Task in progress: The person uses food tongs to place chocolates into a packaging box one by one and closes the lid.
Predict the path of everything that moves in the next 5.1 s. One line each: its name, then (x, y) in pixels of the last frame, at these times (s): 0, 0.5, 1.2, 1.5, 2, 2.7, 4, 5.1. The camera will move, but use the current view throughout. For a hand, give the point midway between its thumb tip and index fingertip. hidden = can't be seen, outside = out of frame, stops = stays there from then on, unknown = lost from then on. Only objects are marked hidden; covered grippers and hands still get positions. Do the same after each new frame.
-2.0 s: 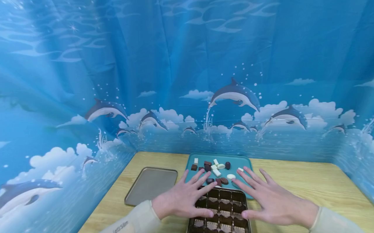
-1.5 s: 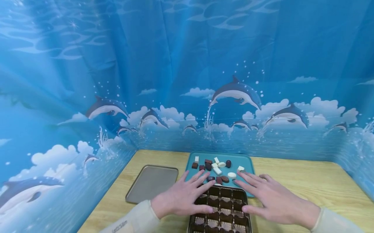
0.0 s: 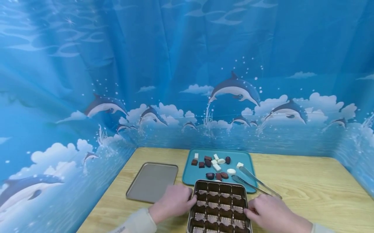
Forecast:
metal food tongs: (257, 184) (257, 184) (257, 184) (257, 184) (257, 184) (257, 184) (253, 182) (254, 172)
right hand: (248, 216) (250, 216) (255, 217) (257, 217) (257, 218) (256, 213) (255, 186) (257, 175)

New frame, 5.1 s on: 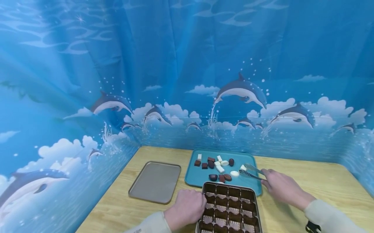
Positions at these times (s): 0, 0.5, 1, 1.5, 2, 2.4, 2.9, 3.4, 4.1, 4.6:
metal food tongs: (259, 175) (259, 173) (261, 171) (265, 173) (266, 194) (268, 197) (264, 182) (255, 177) (252, 175) (255, 174)
white square chocolate: (243, 168) (243, 168) (243, 168) (245, 168) (244, 189) (244, 194) (246, 199) stops
right hand: (262, 179) (261, 177) (262, 176) (268, 179) (272, 197) (273, 202) (266, 186) (256, 179) (253, 178) (257, 178)

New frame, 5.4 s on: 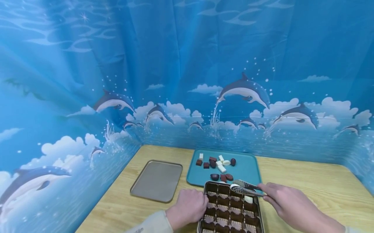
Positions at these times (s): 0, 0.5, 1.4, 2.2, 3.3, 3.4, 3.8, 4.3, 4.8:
metal food tongs: (254, 190) (254, 194) (250, 175) (237, 170) (237, 169) (237, 168) (240, 167) (240, 178) (238, 187)
white oval chocolate: (234, 186) (235, 191) (233, 197) stops
white rectangular chocolate: (222, 168) (222, 168) (222, 168) (222, 168) (222, 167) (222, 167) (222, 164) (220, 174) (217, 186)
right hand: (259, 193) (259, 198) (252, 178) (236, 172) (236, 172) (237, 171) (239, 170) (243, 180) (242, 189)

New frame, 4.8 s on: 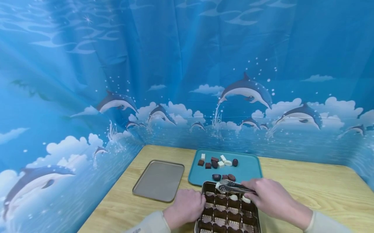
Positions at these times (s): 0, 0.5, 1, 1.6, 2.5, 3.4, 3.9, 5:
metal food tongs: (240, 188) (243, 178) (243, 166) (241, 162) (240, 166) (226, 186) (239, 179) (249, 179)
white oval chocolate: (228, 163) (228, 163) (228, 163) (228, 163) (225, 163) (209, 188) (209, 192) (209, 192)
right hand: (243, 190) (245, 180) (243, 168) (241, 165) (241, 167) (230, 187) (241, 181) (249, 181)

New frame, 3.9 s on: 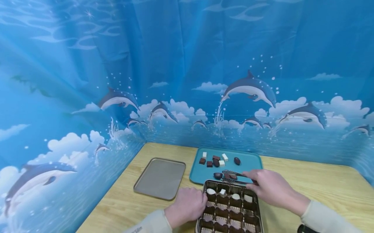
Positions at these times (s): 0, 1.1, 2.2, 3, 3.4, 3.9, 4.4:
metal food tongs: (241, 178) (251, 178) (264, 186) (273, 208) (268, 195) (253, 175) (242, 174)
brown oval chocolate: (233, 177) (233, 176) (243, 182) (249, 208) (249, 212) stops
right hand: (243, 180) (251, 181) (268, 190) (279, 212) (272, 198) (254, 178) (243, 182)

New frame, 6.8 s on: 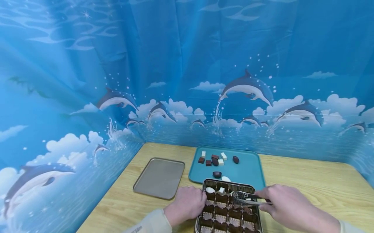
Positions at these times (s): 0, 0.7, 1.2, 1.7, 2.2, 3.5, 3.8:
metal food tongs: (252, 199) (233, 173) (229, 172) (229, 172) (233, 170) (239, 187) (248, 173)
dark rounded chocolate: (217, 174) (217, 174) (217, 174) (217, 174) (219, 169) (222, 205) (222, 205)
right hand: (256, 202) (236, 175) (230, 174) (229, 174) (234, 172) (242, 189) (249, 176)

